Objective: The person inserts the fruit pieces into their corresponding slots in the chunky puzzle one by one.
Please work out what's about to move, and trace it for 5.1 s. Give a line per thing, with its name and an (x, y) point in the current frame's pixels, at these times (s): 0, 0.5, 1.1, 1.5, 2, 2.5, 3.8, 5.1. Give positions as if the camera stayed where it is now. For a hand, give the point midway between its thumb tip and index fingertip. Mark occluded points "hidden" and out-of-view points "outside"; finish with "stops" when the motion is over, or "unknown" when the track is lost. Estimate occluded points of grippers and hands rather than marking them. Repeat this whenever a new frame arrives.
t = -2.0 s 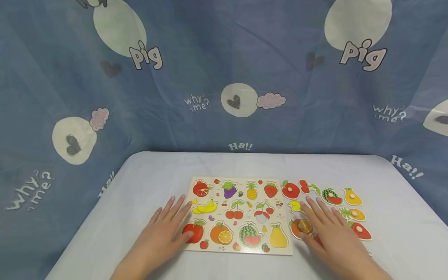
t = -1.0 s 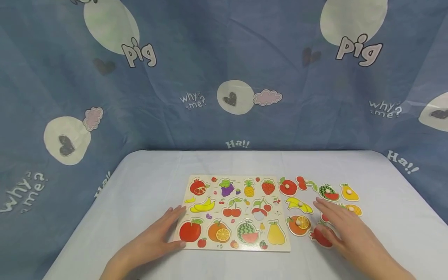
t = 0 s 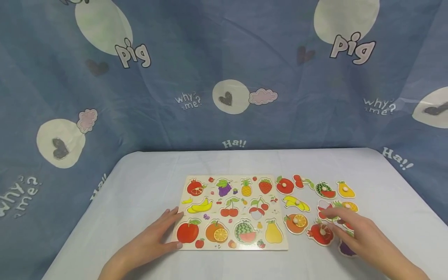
red pomegranate puzzle piece: (321, 233) (321, 233) (321, 233) (321, 234) (321, 234) (322, 235) (311, 233) (287, 222)
right hand: (315, 222) (314, 227) (311, 232) (312, 234) (313, 234) (313, 236) (304, 234) (281, 223)

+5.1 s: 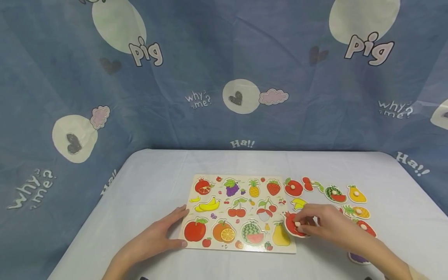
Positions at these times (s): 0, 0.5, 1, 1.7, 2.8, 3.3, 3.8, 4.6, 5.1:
red pomegranate puzzle piece: (295, 225) (285, 214) (272, 206) (258, 199) (236, 190) (230, 189) (224, 187) (212, 182) (209, 182)
right hand: (289, 226) (279, 217) (266, 209) (252, 200) (231, 191) (223, 189) (218, 187) (207, 182) (203, 181)

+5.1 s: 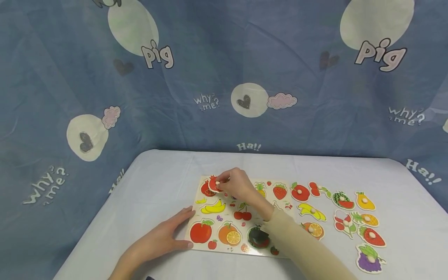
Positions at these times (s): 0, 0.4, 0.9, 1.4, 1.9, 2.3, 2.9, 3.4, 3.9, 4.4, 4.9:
right hand: (210, 183) (207, 182) (203, 185) (202, 187) (201, 189) (201, 189) (204, 186) (206, 184) (211, 183) (218, 188) (228, 193)

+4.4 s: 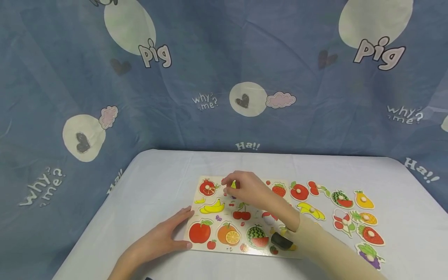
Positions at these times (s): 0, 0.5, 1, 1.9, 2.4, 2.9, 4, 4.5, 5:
right hand: (217, 188) (227, 193) (241, 198) (267, 214) (284, 224) (298, 233) (339, 251) (350, 257) (357, 258)

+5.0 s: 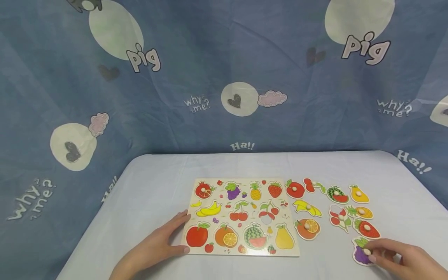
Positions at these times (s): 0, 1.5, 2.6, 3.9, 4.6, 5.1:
purple grape puzzle piece: (364, 252) (357, 250) (334, 228) (312, 218) (301, 212) (292, 205)
right hand: (355, 253) (349, 251) (328, 230) (307, 220) (298, 214) (289, 207)

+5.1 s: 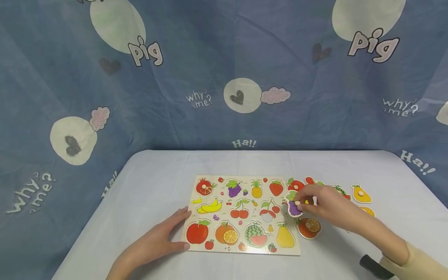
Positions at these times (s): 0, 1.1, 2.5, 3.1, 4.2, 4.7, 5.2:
purple grape puzzle piece: (295, 205) (274, 194) (246, 185) (241, 185) (233, 188) stops
right hand: (290, 206) (269, 195) (240, 185) (235, 184) (226, 187) stops

